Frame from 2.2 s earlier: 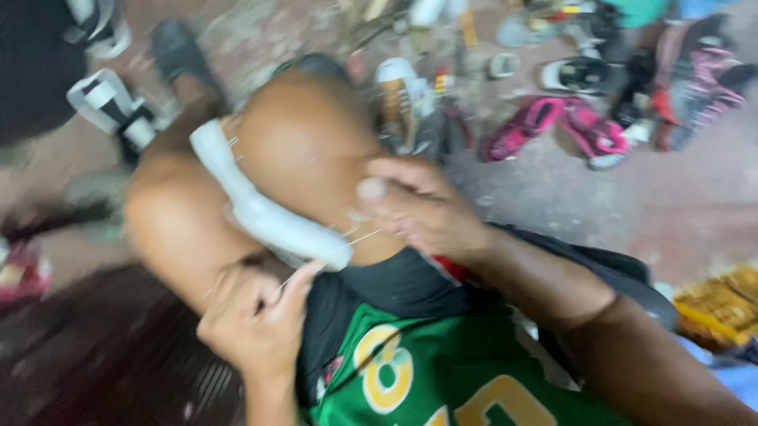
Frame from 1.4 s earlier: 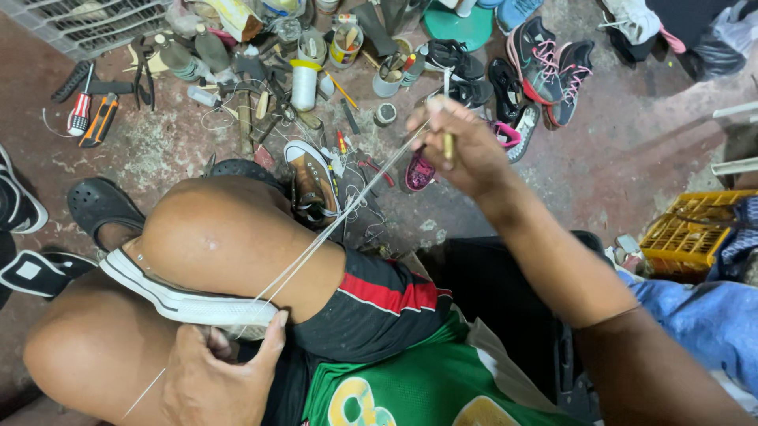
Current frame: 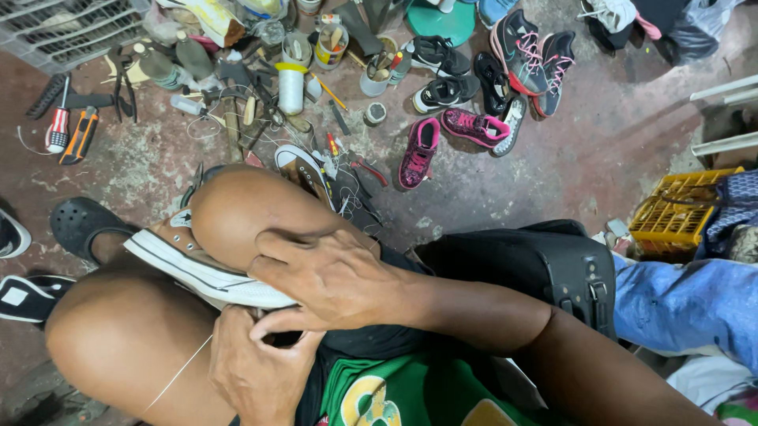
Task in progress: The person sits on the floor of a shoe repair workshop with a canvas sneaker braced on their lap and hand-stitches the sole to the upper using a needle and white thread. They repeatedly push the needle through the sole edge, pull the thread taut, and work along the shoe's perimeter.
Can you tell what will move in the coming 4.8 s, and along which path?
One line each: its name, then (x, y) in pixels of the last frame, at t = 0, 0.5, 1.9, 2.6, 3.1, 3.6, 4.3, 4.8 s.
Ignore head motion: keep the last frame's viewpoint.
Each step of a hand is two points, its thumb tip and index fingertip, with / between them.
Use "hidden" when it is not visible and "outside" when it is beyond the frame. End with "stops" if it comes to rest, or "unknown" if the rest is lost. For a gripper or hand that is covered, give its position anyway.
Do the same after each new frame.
brown canvas sneaker with white sole: (207, 278) (244, 257) (244, 282) (183, 313) (171, 312) (167, 317) (162, 315) (147, 313)
white thread: (184, 367) (223, 324) (241, 339) (159, 387) (148, 393) (146, 400) (143, 405) outside
left hand: (322, 309)/(264, 315) (337, 288)/(281, 283) (332, 309)/(283, 297) (288, 333)/(235, 338) (282, 334)/(226, 330) (278, 338)/(222, 343) (271, 330)/(221, 336) (265, 324)/(207, 321)
right hand: (257, 330)/(261, 273) (290, 297)/(288, 251) (320, 302)/(303, 272) (322, 259)/(299, 264) (301, 300)/(258, 306) (303, 307)/(254, 314) (288, 302)/(254, 307) (283, 268)/(260, 282)

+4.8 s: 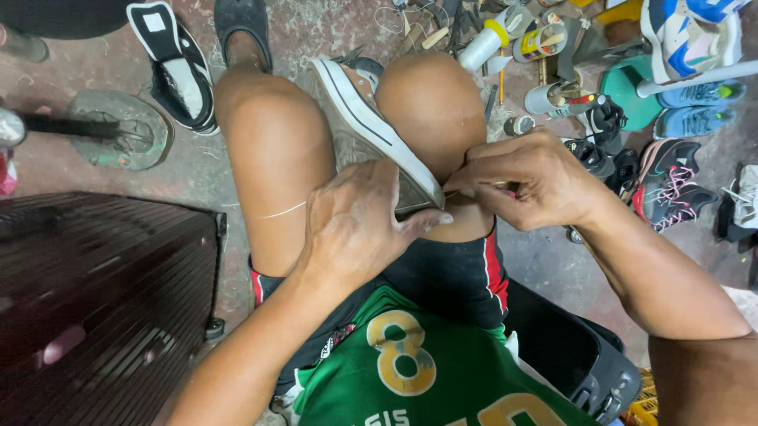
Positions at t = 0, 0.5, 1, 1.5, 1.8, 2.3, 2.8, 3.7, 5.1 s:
brown canvas sneaker with white sole: (373, 133) (363, 144) (340, 154) (337, 150) (333, 163) (341, 167) (341, 167) (340, 158) (351, 157)
stitching awl with yellowish handle: (497, 187) (482, 176) (460, 177) (439, 190) (457, 183) (472, 178) (478, 179) hidden (494, 173)
white thread: (287, 211) (283, 215) (262, 223) (263, 221) (250, 232) (317, 220) (366, 228) (290, 228) (383, 209)
left hand: (443, 218)/(398, 178) (443, 219)/(393, 179) (418, 229)/(372, 191) (409, 226)/(366, 190) (398, 232)/(349, 202) (236, 229)/(251, 235) (349, 246)/(329, 222) (373, 229)/(367, 216) (408, 233)/(363, 197)
right hand: (481, 188)/(457, 183) (465, 186)/(448, 182) (445, 188)/(435, 184) (429, 195)/(425, 191) (433, 193)/(438, 189) (461, 179)/(466, 182) (450, 187)/(455, 188) (432, 226)/(416, 216) (476, 183)/(511, 180)

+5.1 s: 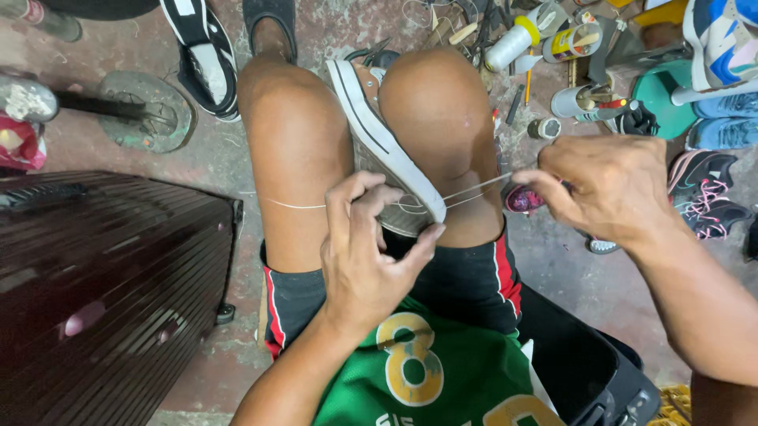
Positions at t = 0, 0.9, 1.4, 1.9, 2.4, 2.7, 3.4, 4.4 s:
brown canvas sneaker with white sole: (381, 148) (393, 154) (385, 157) (378, 153) (379, 151) (379, 157) (365, 141) (380, 150)
stitching awl with yellowish handle: (527, 173) (466, 250) (476, 238) (469, 233) (462, 228) (458, 225) (438, 218) hidden
white thread: (409, 204) (417, 208) (343, 210) (411, 219) (407, 215) (369, 238) (359, 218) (403, 220)
left hand: (434, 230)/(391, 189) (412, 212)/(411, 206) (450, 249)/(443, 176) (456, 252)/(412, 163) (422, 245)/(400, 186) (333, 241)/(334, 253) (320, 225)/(272, 258) (400, 220)/(371, 240)
right hand: (507, 182)/(545, 181) (448, 263)/(460, 215) (450, 250)/(453, 234) (674, 87)/(686, 53) (482, 220)/(464, 183) (426, 256)/(436, 192) (403, 227)/(407, 194) (420, 260)/(431, 176)

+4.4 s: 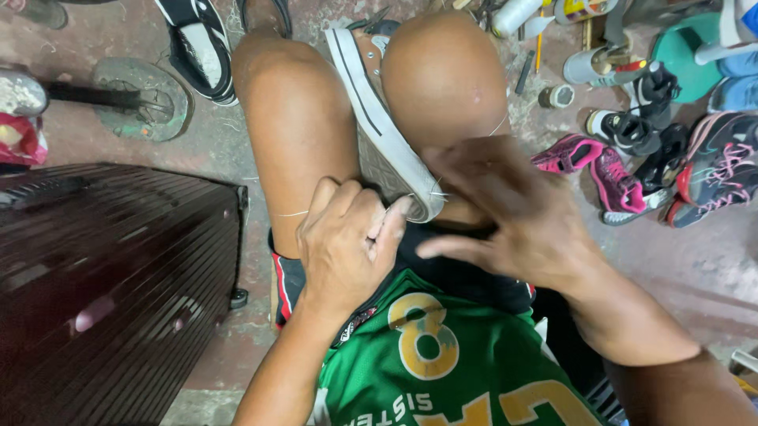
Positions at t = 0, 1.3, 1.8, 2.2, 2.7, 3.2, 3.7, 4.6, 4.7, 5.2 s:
brown canvas sneaker with white sole: (381, 130) (390, 119) (385, 116) (385, 114) (383, 113) (370, 118) (385, 88) (372, 102) (368, 105) (364, 100)
stitching awl with yellowish handle: hidden hidden hidden hidden hidden (487, 175) (558, 127) (522, 139) (516, 139) (499, 142)
white thread: (409, 204) (451, 182) (303, 191) (304, 191) (295, 191) (288, 197) (319, 186) (311, 191) (308, 193) (294, 196)
left hand: (406, 203)/(376, 225) (414, 198)/(372, 215) (440, 208)/(383, 197) (438, 207)/(387, 194) (435, 213)/(396, 173) (451, 205)/(400, 170) (497, 183)/(454, 138) (470, 191)/(427, 154) (466, 192)/(422, 153) (456, 194)/(410, 155)
right hand: (428, 244)/(437, 155) (494, 136)/(498, 168) (524, 151)/(519, 155) (475, 204)/(446, 177) (488, 207)/(452, 176) (488, 173)/(461, 169) (531, 139)/(519, 132) (499, 146)/(497, 145) (491, 149)/(491, 147) (472, 153)/(485, 151)

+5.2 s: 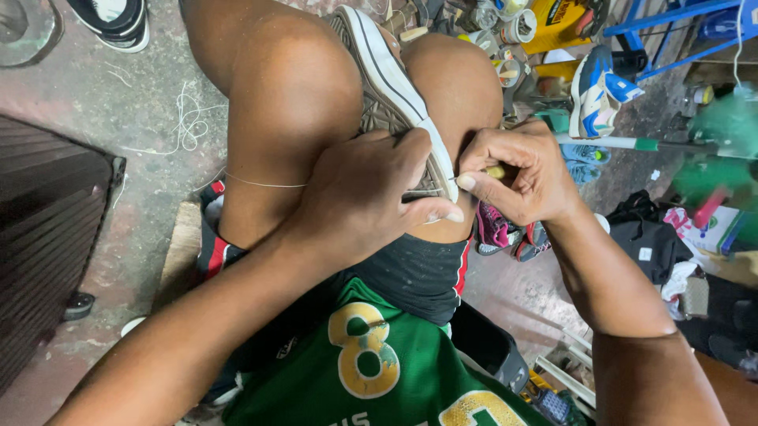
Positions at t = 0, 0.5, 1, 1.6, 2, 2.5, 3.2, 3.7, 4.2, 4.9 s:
brown canvas sneaker with white sole: (393, 101) (405, 104) (402, 105) (397, 107) (397, 105) (387, 107) (387, 133) (387, 133) (387, 133) (405, 133)
stitching awl with yellowish handle: (490, 173) (480, 186) (476, 186) (470, 186) (467, 186) (463, 191) (457, 197) (453, 193) (446, 203) (446, 215)
white thread: (272, 185) (284, 186) (283, 187) (276, 189) (271, 186) (258, 186) (331, 137) (357, 203) (391, 225) (340, 207)
left hand: (455, 213)/(415, 166) (464, 221)/(432, 169) (452, 222)/(418, 171) (449, 225)/(419, 177) (455, 224)/(418, 166) (444, 227)/(404, 168) (182, 184)/(154, 176) (299, 216)/(289, 211) (369, 244)/(353, 224) (404, 216)/(409, 204)
right hand: (464, 177)/(475, 178) (462, 193)/(496, 187) (457, 193)/(491, 188) (454, 195)/(500, 192) (469, 180)/(484, 189) (446, 180)/(466, 194) (466, 200)/(456, 197) (461, 202)/(451, 195) (462, 207)/(447, 199) (458, 220)/(445, 201)

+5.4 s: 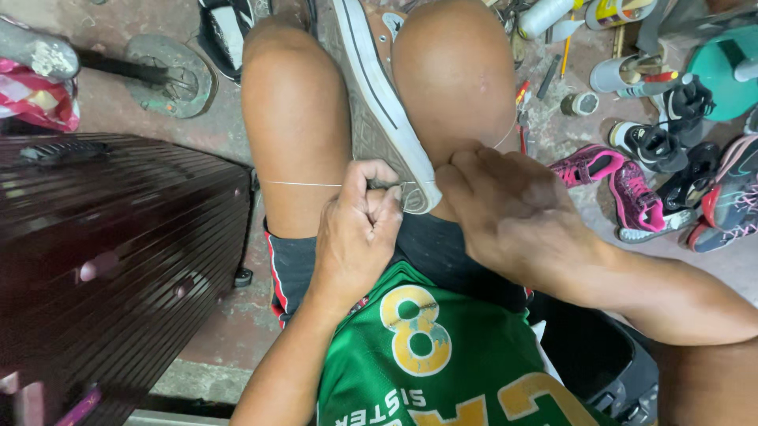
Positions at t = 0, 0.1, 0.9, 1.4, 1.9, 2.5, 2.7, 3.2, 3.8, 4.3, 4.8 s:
brown canvas sneaker with white sole: (385, 109) (380, 108) (382, 105) (390, 104) (401, 104) (389, 110) (381, 106) (384, 106) (379, 111) (376, 102) (374, 100)
stitching awl with yellowish handle: (483, 172) (488, 170) (528, 151) (511, 196) (476, 192) (620, 97) (666, 67) (566, 125) (447, 194) (446, 186) (448, 180)
white thread: (320, 185) (318, 184) (418, 173) (469, 168) (417, 180) (439, 202) (459, 169) (434, 182) (372, 195) (358, 183) (323, 193)
left hand: (395, 196)/(387, 183) (395, 191)/(385, 180) (444, 190)/(388, 143) (481, 206)/(473, 171) (401, 188)/(393, 168) (460, 224)/(431, 135) (458, 228)/(421, 136) (462, 223)/(413, 123) (295, 210)/(315, 210) (343, 190)/(291, 213) (218, 207)/(198, 243)
right hand: (453, 210)/(452, 189) (444, 207)/(452, 190) (522, 157)/(560, 163) (514, 196)/(555, 194) (448, 216)/(451, 166) (459, 202)/(461, 182) (648, 71)/(665, 72) (477, 200)/(464, 164) (402, 214)/(413, 151) (401, 200)/(411, 152) (402, 199)/(415, 161)

